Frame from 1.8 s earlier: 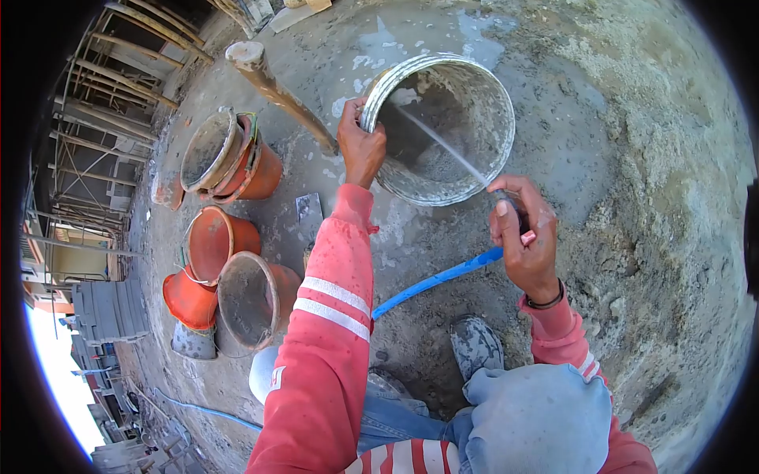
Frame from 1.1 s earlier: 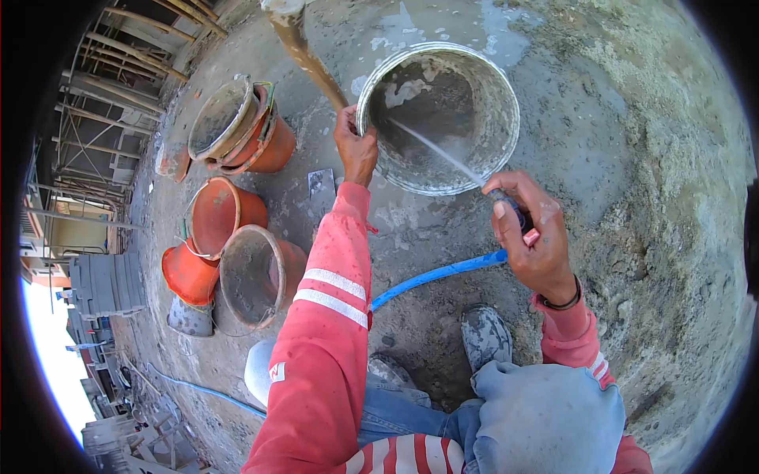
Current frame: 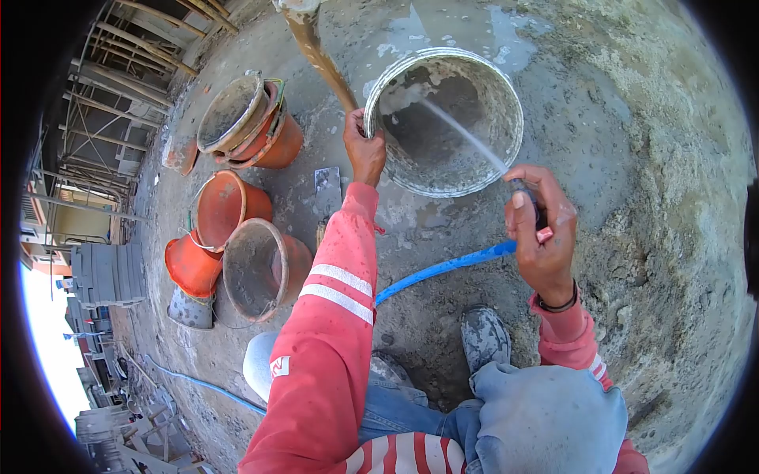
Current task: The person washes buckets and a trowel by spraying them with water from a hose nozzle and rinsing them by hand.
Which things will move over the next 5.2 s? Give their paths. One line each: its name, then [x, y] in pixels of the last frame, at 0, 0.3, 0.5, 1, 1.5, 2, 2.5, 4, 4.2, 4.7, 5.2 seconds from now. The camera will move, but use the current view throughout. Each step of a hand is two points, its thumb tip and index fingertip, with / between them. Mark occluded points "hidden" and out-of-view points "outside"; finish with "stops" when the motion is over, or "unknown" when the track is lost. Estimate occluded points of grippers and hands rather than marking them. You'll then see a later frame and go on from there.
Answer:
white and yellow paint bucket: [442, 121] [443, 121] [442, 122] [448, 122] [487, 117] [478, 129] [467, 126] outside [514, 41] [517, 99] [465, 142]
blue hose with spray nozzle: [529, 206] [519, 217] [512, 220] [541, 212] [567, 235] [562, 226] [545, 218] [580, 231] [582, 235] [578, 239] [522, 254]
left hand: [378, 127]/[371, 113] [382, 118]/[371, 115] [380, 116]/[369, 115] [383, 121]/[372, 118] [440, 98]/[431, 90] [423, 104]/[417, 90] [406, 105]/[399, 98] outside [510, 114]/[525, 106] [475, 65]/[474, 50] [394, 116]/[389, 110]
right hand: [518, 191]/[512, 177] [507, 205]/[501, 188] [500, 211]/[493, 193] [533, 197]/[528, 183] [561, 223]/[556, 208] [553, 213]/[549, 201] [537, 209]/[534, 194] [578, 220]/[577, 207] [582, 225]/[579, 211] [574, 229]/[572, 216] [515, 249]/[510, 238]

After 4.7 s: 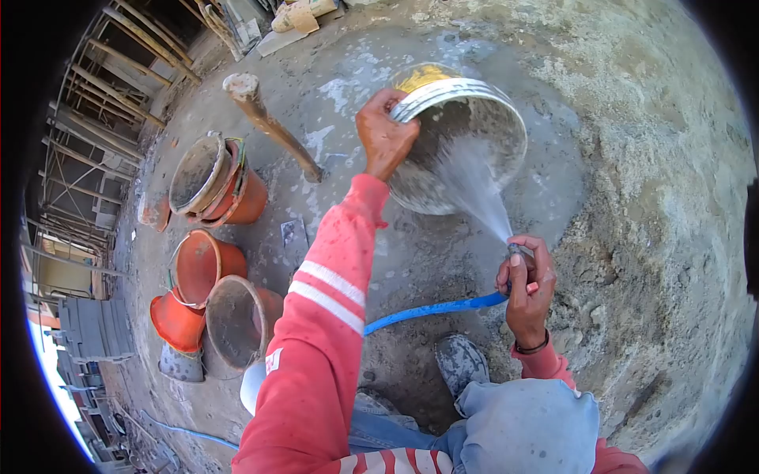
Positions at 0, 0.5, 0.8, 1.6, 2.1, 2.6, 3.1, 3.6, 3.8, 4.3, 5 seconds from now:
white and yellow paint bucket: [453, 137] [411, 185] [412, 188] [415, 191] [415, 191] [416, 191] [417, 190] [415, 193] [417, 191] [416, 192] [410, 182]
blue hose with spray nozzle: [521, 263] [466, 286] [465, 288] [457, 286] [477, 274] [479, 272] [463, 280] [439, 306] [438, 307] [471, 271] [481, 264]
left hand: [410, 112]/[407, 97] [342, 170]/[338, 164] [345, 171]/[339, 166] [346, 175]/[340, 169] [348, 176]/[342, 170] [348, 178]/[342, 169] [349, 179]/[342, 171] [348, 164]/[342, 168] [343, 162]/[341, 169] [354, 176]/[345, 168] [348, 179]/[339, 171]
right hand: [515, 254]/[512, 242] [459, 283]/[453, 273] [455, 283]/[450, 273] [448, 281]/[442, 270] [470, 265]/[463, 257] [469, 264]/[465, 253] [453, 272]/[448, 261] [428, 306]/[418, 292] [425, 304]/[416, 290] [463, 262]/[458, 254] [474, 254]/[469, 246]

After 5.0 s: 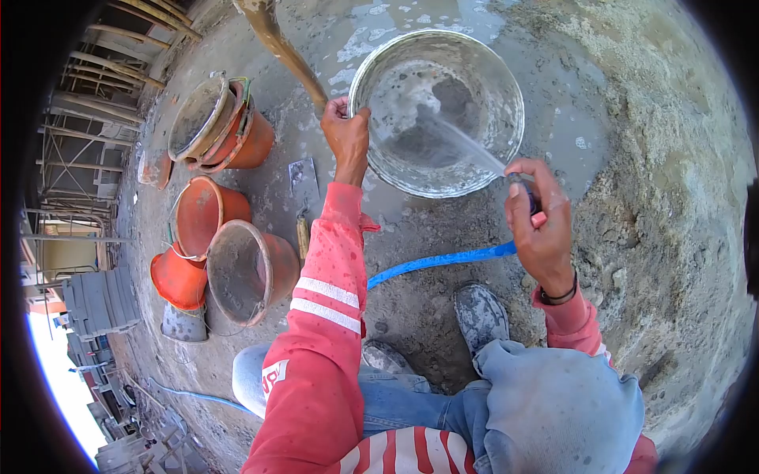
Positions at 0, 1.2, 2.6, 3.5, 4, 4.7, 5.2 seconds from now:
white and yellow paint bucket: [436, 113] [445, 116] outside [455, 86] [437, 105] [414, 96] [407, 106]
blue hose with spray nozzle: [524, 197] [547, 183] [585, 184] [569, 201] [528, 208] [551, 192] [526, 217]
left hand: [366, 107]/[357, 99] [371, 112]/[362, 108] [483, 33]/[493, 28] [395, 55]/[389, 42] [410, 63]/[402, 20] [367, 142]/[349, 134] [372, 168]/[350, 158]
right hand: [517, 185]/[512, 176] [536, 168]/[532, 156] [582, 172]/[577, 164] [563, 187]/[559, 174] [519, 199]/[514, 184] [545, 176]/[537, 165] [518, 202]/[512, 187]

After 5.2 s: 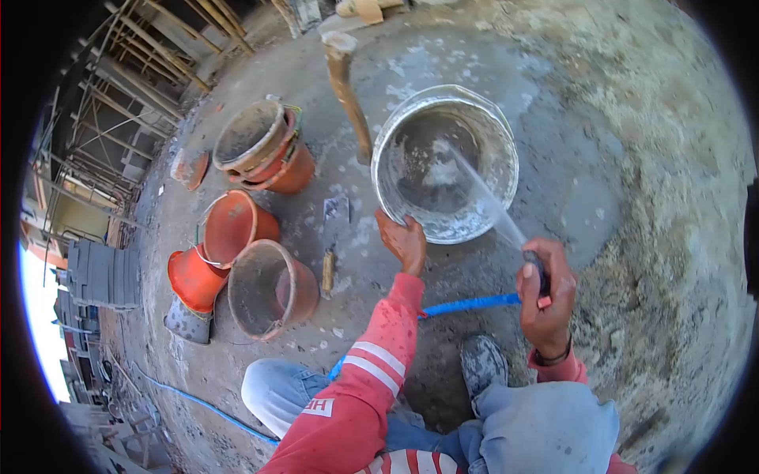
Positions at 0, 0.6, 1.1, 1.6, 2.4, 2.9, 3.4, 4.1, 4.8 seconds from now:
white and yellow paint bucket: [445, 166] [457, 162] [477, 169] [476, 174] [454, 167] [454, 169] [454, 170] stops
blue hose with spray nozzle: [536, 275] [538, 277] [544, 265] [536, 265] [520, 268] [519, 269] [530, 258] [526, 261] [548, 250]
left hand: [407, 218]/[388, 206] [417, 206]/[390, 183] [429, 158]/[420, 129] [435, 142]/[424, 114] [405, 138]/[398, 120] [404, 142]/[398, 121] [405, 145]/[397, 125] stops
right hand: [530, 263]/[527, 250] [531, 268]/[528, 253] [541, 255]/[540, 241] [531, 257]/[531, 243] [510, 264]/[509, 244] [509, 265]/[509, 245] [522, 249]/[523, 231] [516, 252]/[515, 233] [541, 240]/[540, 225]

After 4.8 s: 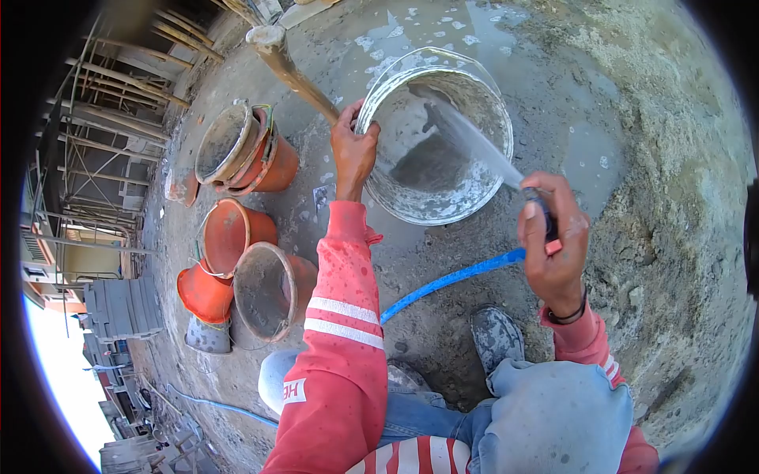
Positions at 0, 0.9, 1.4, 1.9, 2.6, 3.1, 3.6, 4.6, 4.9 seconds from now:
white and yellow paint bucket: [434, 141] [437, 142] [437, 142] [440, 143] [442, 143] [443, 149] [452, 151] [456, 148] [453, 145]
blue hose with spray nozzle: [540, 216] [533, 212] [531, 218] [537, 211] [531, 217] [560, 208] [558, 217] [556, 214] [533, 235]
left hand: [374, 124]/[365, 101] [377, 124]/[370, 101] [380, 125]/[371, 102] [384, 125]/[375, 104] [385, 124]/[377, 103] [395, 123]/[386, 102] [411, 126]/[401, 103] [409, 124]/[399, 101] [400, 122]/[392, 100]
right hand: [530, 205]/[527, 188] [525, 203]/[520, 187] [522, 205]/[517, 186] [529, 199]/[526, 186] [523, 206]/[520, 193] [550, 201]/[543, 191] [550, 205]/[544, 194] [549, 202]/[545, 191] [526, 220]/[523, 205]

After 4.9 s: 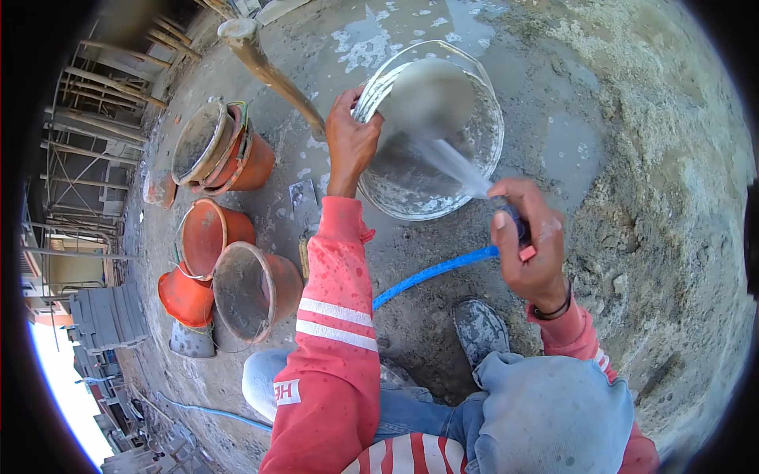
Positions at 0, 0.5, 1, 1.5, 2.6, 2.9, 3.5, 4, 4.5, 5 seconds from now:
white and yellow paint bucket: [428, 135] [412, 134] [411, 136] [417, 138] outside outside outside outside [401, 2] [402, 12]
blue hose with spray nozzle: [512, 224] [495, 217] [456, 192] [493, 182] [562, 218] [585, 213] [602, 204] [589, 186] [582, 181] [577, 176]
left hand: [374, 113]/[366, 91] [355, 110]/[345, 102] [333, 105]/[337, 118] [358, 115]/[349, 104] [354, 4]/outside outside outside outside outside [348, 4]/outside
right hand: [505, 208]/[502, 193] [482, 212]/[478, 189] [440, 189]/[437, 171] [477, 179]/[475, 166] [557, 205]/[555, 189] [575, 198]/[573, 172] [597, 187]/[593, 162] [586, 172]/[581, 151] [579, 167]/[575, 148] [572, 162]/[569, 143]

